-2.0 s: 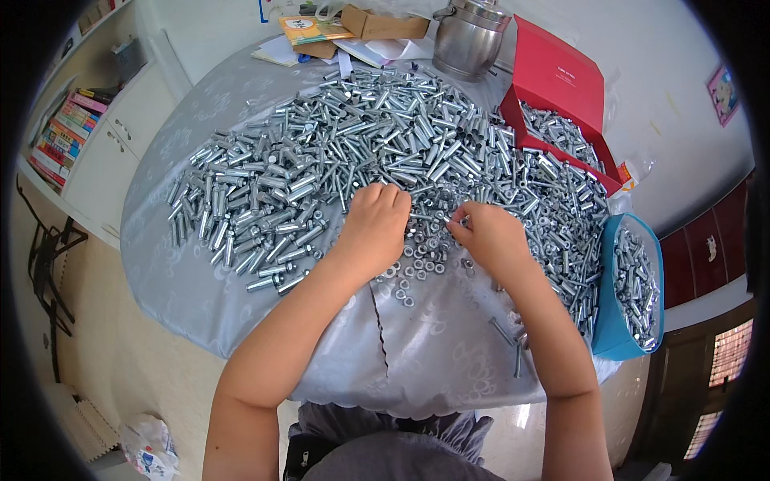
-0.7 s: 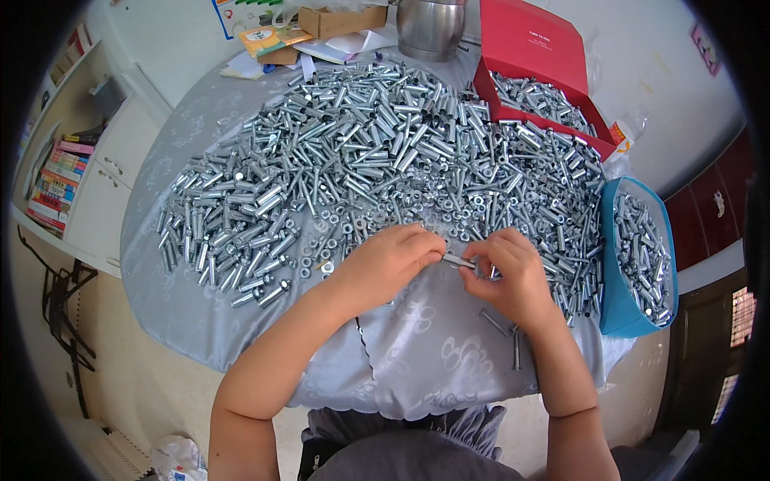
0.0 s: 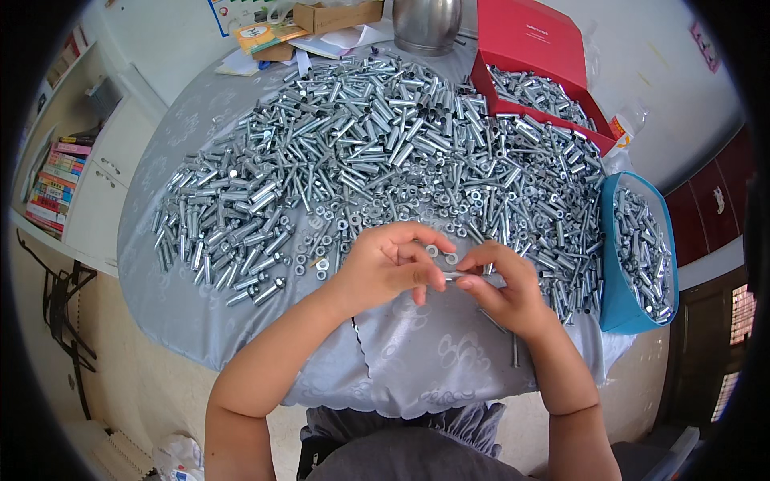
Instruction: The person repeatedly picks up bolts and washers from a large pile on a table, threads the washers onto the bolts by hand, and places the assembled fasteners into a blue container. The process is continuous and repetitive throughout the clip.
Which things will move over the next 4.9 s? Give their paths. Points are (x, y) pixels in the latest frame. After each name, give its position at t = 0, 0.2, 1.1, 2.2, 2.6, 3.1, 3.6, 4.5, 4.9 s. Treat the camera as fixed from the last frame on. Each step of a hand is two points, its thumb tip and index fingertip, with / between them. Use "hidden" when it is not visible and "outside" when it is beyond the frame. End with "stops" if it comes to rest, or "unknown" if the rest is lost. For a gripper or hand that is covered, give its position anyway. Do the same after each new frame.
threaded steel bolt: (452, 277) (452, 282) (449, 263) (438, 237) (440, 241) (447, 260) (449, 271) (453, 261) (446, 251)
steel expansion sleeve: hidden hidden (430, 260) (415, 234) (416, 237) (426, 251) (426, 260) (428, 253) (418, 243)
flat steel washer: hidden hidden hidden (455, 260) (454, 264) (455, 264) (455, 274) (449, 259) (440, 248)
left hand: (440, 274)/(448, 248) (445, 282)/(455, 253) (425, 237)/(446, 262) (393, 194)/(423, 229) (397, 197)/(425, 233) (414, 205)/(435, 250) (415, 208)/(433, 258) (412, 205)/(438, 250) (394, 193)/(430, 238)
right hand: (458, 285)/(463, 268) (457, 288)/(461, 271) (460, 273)/(457, 253) (461, 268)/(467, 256) (462, 267)/(466, 255) (455, 273)/(462, 260) (453, 279)/(463, 266) (452, 271)/(457, 253) (456, 276)/(466, 253)

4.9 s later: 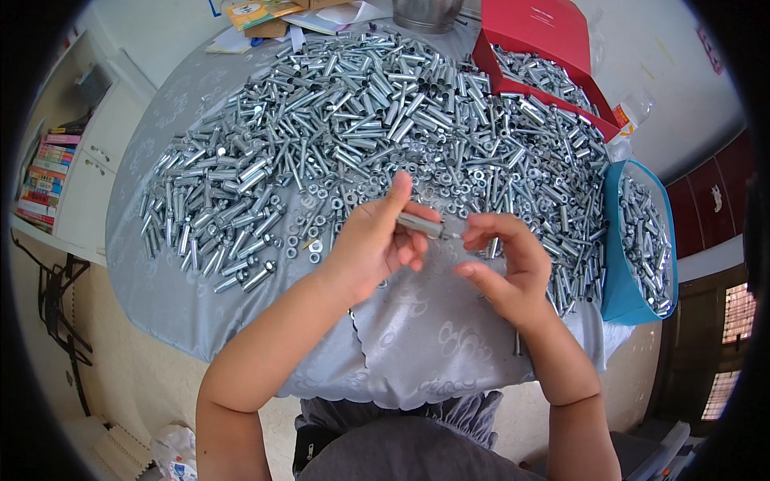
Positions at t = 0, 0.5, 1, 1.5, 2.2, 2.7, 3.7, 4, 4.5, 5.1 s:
threaded steel bolt: (449, 233) (379, 160) (382, 159) (386, 161) (387, 163) (388, 163) (450, 231) (448, 230) (450, 236) (450, 243)
steel expansion sleeve: (419, 224) (356, 169) (357, 168) (361, 168) (362, 170) (363, 169) (423, 228) (420, 227) (424, 232) (427, 238)
flat steel washer: (442, 230) (375, 163) (378, 161) (381, 162) (383, 164) (384, 164) (445, 230) (442, 230) (446, 235) (447, 242)
small steel hex nut: hidden hidden hidden hidden hidden (400, 226) (456, 233) (455, 231) (455, 237) (453, 245)
left hand: (393, 169)/(431, 219) (332, 143)/(359, 156) (329, 140)/(367, 154) (336, 141)/(372, 157) (341, 142)/(371, 158) (344, 142)/(372, 158) (409, 191)/(433, 221) (407, 188)/(430, 221) (413, 192)/(431, 224) (419, 198)/(435, 232)
right hand: (459, 260)/(470, 235) (455, 236)/(450, 222) (405, 224)/(393, 212) (401, 229)/(400, 217) (418, 237)/(409, 231) (420, 231)/(408, 226) (460, 235)/(479, 219) (457, 238)/(476, 218) (455, 241)/(469, 216) (457, 246)/(468, 216)

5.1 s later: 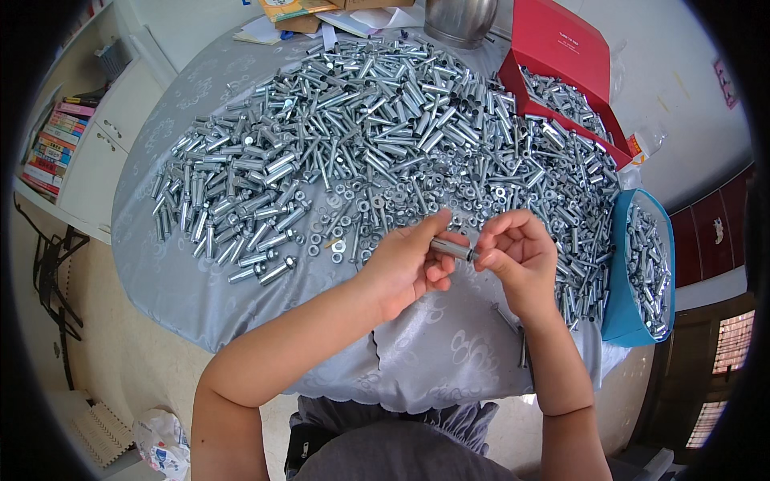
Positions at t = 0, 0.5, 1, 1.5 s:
steel expansion sleeve: (450, 248) (445, 244) (446, 244) (436, 236)
flat steel washer: (469, 254) (466, 249) (467, 250) (456, 240)
small steel hex nut: (476, 256) (474, 253) (475, 253) (465, 244)
left hand: (446, 209)/(459, 242) (443, 208)/(454, 240) (437, 209)/(456, 238) (433, 203)/(444, 230)
right hand: (481, 258)/(493, 230) (471, 259)/(485, 249) (458, 266)/(476, 242) (474, 263)/(483, 246)

